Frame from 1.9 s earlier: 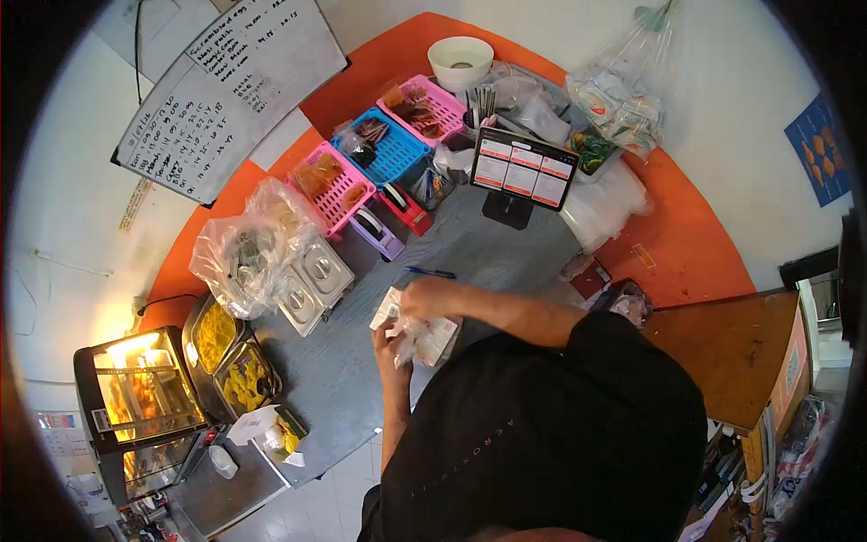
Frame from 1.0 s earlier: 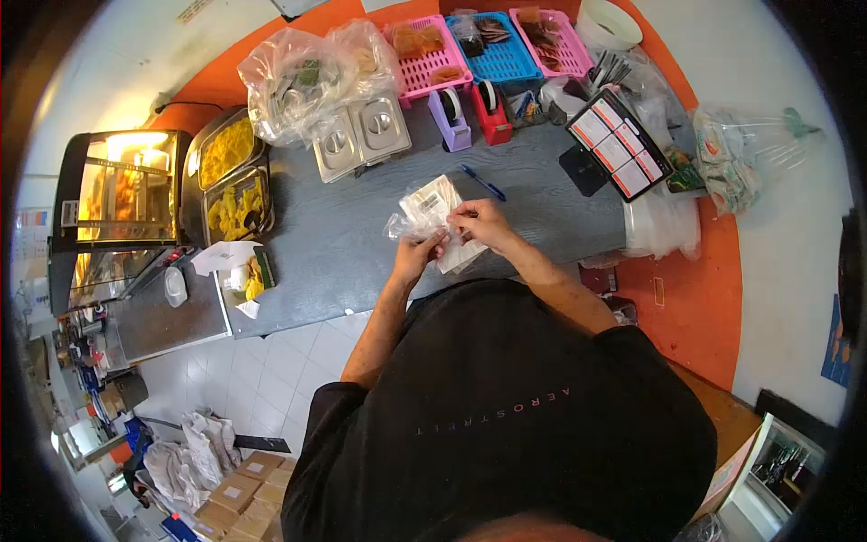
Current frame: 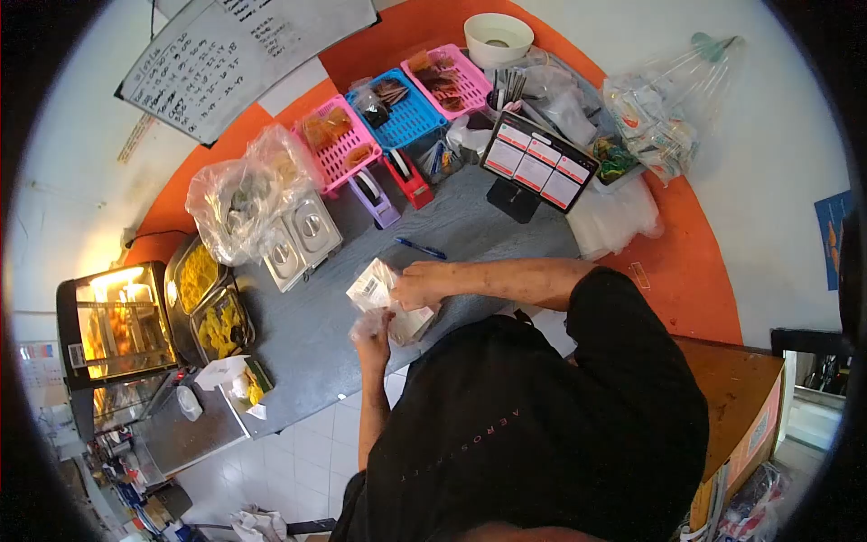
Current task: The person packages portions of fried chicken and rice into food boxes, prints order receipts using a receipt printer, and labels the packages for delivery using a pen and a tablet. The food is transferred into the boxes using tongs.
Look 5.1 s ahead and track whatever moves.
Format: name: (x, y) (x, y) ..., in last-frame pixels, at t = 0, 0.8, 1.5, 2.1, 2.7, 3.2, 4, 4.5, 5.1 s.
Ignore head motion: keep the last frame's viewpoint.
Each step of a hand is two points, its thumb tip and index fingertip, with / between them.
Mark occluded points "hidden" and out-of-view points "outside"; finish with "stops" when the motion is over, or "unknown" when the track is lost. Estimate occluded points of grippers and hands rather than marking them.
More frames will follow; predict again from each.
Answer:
printed receipt with QR code: hidden hidden outside outside (635, 469) (289, 389) (394, 262) (410, 287) (412, 289)
left hand: (388, 319)/(390, 315) (396, 310)/(395, 302) (447, 265)/(417, 231) (675, 472)/(694, 456) (635, 416)/(641, 406) (291, 366)/(307, 354) (408, 262)/(395, 247) (421, 313)/(424, 317) (423, 324)/(430, 328)
right hand: (406, 300)/(408, 293) (492, 200)/(508, 174) (706, 423)/(707, 418) outside (602, 455)/(601, 446) (417, 197)/(418, 196) (421, 200)/(415, 205) (389, 252)/(395, 240) (414, 183)/(415, 191)

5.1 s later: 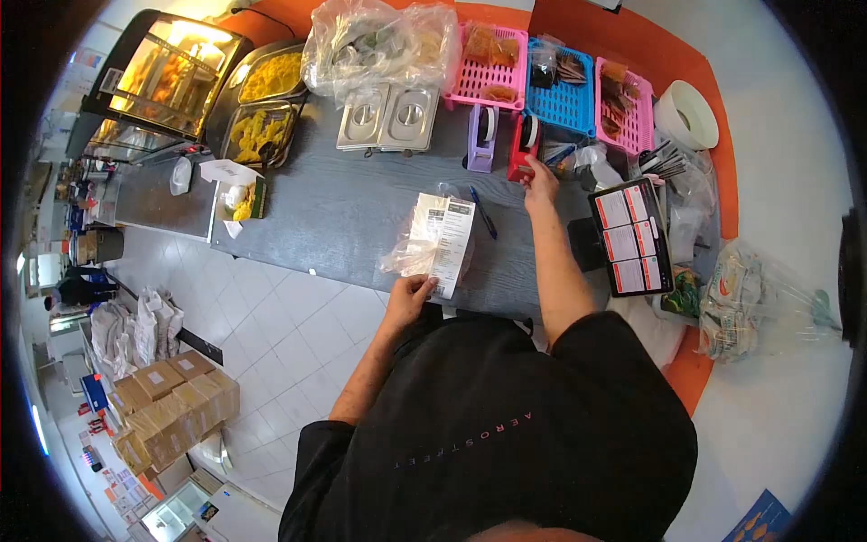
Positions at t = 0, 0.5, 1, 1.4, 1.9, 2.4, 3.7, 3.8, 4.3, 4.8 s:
food box in clear plastic bag: (433, 244) (434, 244) (437, 237) (484, 308) outside outside stops
printed receipt with QR code: (451, 244) (453, 249) (446, 243) (508, 351) outside outside stops
left hand: (435, 279)/(436, 286) (430, 287)/(429, 294) (420, 253)/(404, 235) (476, 356)/(480, 342) outside outside outside outside outside outside
right hand: (528, 159)/(521, 166) (482, 280)/(479, 285) (455, 296)/(467, 298) (464, 361)/(502, 348) outside outside outside outside outside outside

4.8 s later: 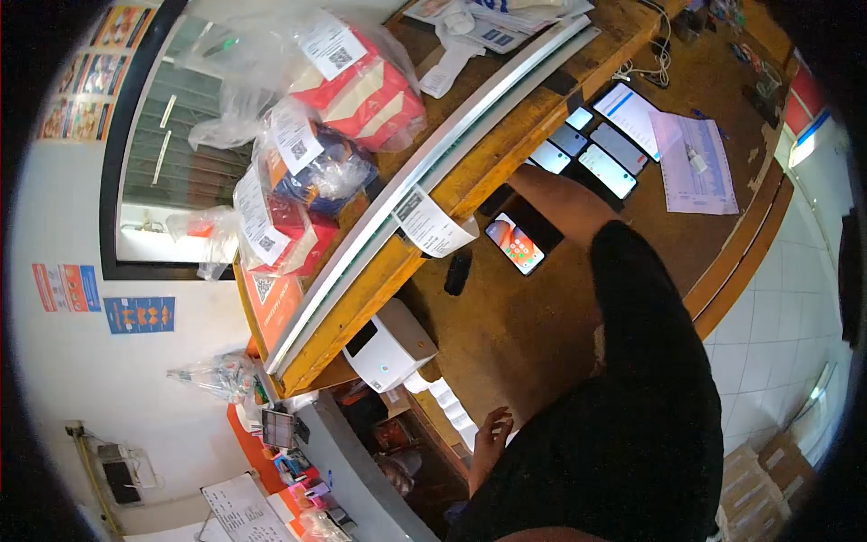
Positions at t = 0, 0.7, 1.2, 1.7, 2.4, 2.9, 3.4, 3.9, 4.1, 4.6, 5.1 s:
long printed receipt strip: hidden (486, 394) (375, 355) (378, 295) (356, 265) (429, 346) (407, 326) (494, 322) (428, 326) (369, 348) (327, 295)
torn printed receipt: hidden hidden hidden hidden hidden hidden hidden (406, 229) (385, 253) (393, 258) (393, 258)
left hand: (510, 419)/(505, 407) (448, 340)/(455, 305) (292, 306)/(260, 276) (319, 249)/(278, 234) (404, 310)/(378, 281) (413, 356)/(397, 334) (372, 317)/(355, 290) (390, 296)/(348, 276) (394, 343)/(383, 310) (332, 335)/(314, 323) (379, 331)/(352, 308)
right hand: (472, 114)/(471, 108) (524, 411)/(515, 389) (494, 410)/(479, 387) (414, 312)/(413, 310) (425, 305)/(421, 304) (408, 301)/(418, 294) (443, 322)/(447, 319) (488, 290)/(496, 255) (426, 326)/(449, 269) (390, 325)/(397, 326) (403, 327)/(402, 328)

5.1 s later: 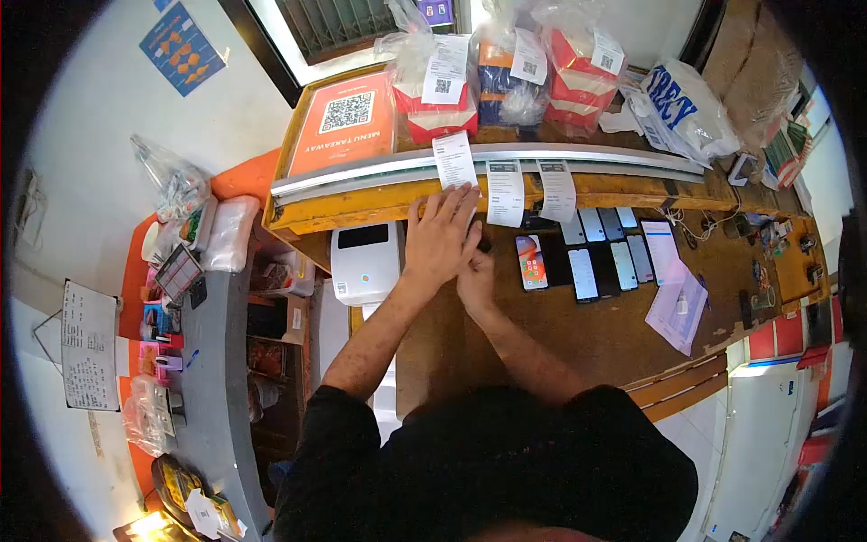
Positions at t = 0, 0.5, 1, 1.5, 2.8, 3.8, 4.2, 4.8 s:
long printed receipt strip: (455, 165) (474, 243) (466, 245) (497, 212) (466, 200) (403, 312) hidden hidden
short order ticket: hidden hidden (467, 150) (469, 167) hidden (421, 379) outside hidden
short order ticket: hidden hidden (431, 124) hidden hidden (417, 398) outside outside
left hand: (474, 225)/(474, 190) (469, 294)/(477, 279) (455, 126)/(465, 129) (459, 120)/(478, 138) (471, 267)/(477, 245) (369, 384)/(371, 344) outside unknown
right hand: (462, 245)/(452, 247) (479, 230)/(470, 230) (475, 250)/(484, 244) (485, 223)/(482, 214) (484, 228)/(479, 228) (418, 395)/(421, 377) outside outside

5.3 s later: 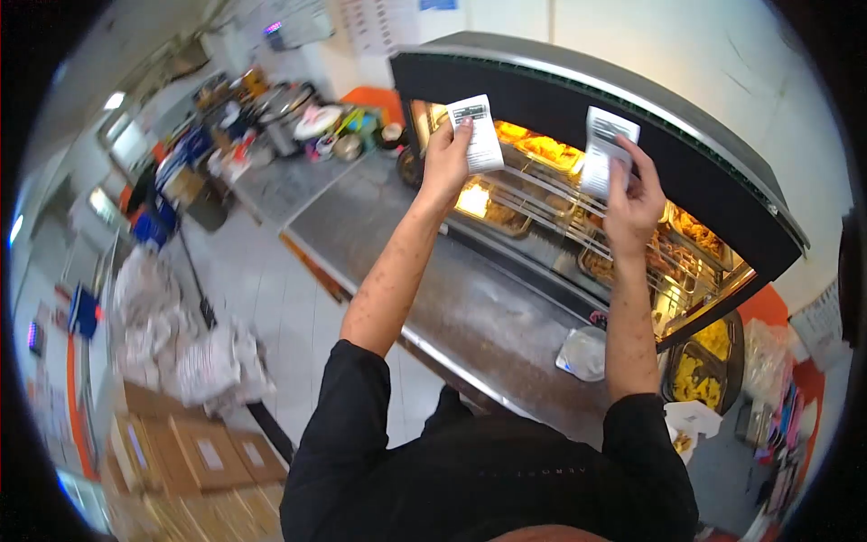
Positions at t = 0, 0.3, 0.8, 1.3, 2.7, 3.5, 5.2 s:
short order ticket: (475, 133) (489, 80) (506, 79) (490, 80) (490, 80) (490, 80) hidden
short order ticket: (608, 152) (556, 86) (541, 87) (535, 90) (533, 97) (538, 97) hidden
left hand: (469, 123)/(479, 121) (490, 68)/(477, 50) (489, 85)/(493, 62) (466, 130)/(456, 87) (387, 539)/(383, 534) outside outside
right hand: (617, 164)/(619, 140) (568, 99)/(571, 81) (558, 89)/(565, 79) (572, 229)/(569, 215) (541, 115)/(548, 108) (551, 101)/(554, 99) outside

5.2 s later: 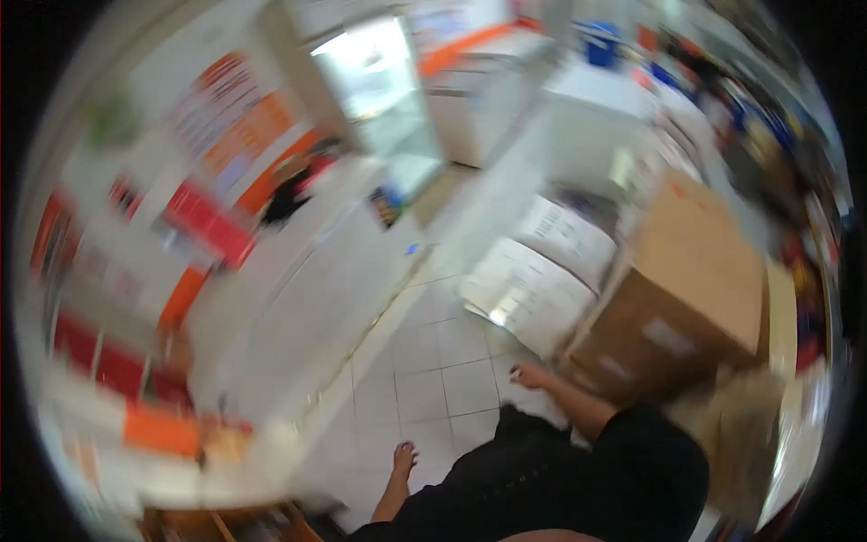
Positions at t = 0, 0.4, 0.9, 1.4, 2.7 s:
left hand: (412, 446)/(412, 445) (404, 324)/(405, 327) (408, 281)/(408, 283) (416, 357)/(417, 356) (359, 431)/(371, 430)
right hand: (508, 380)/(507, 373) (622, 241)/(634, 230) unknown

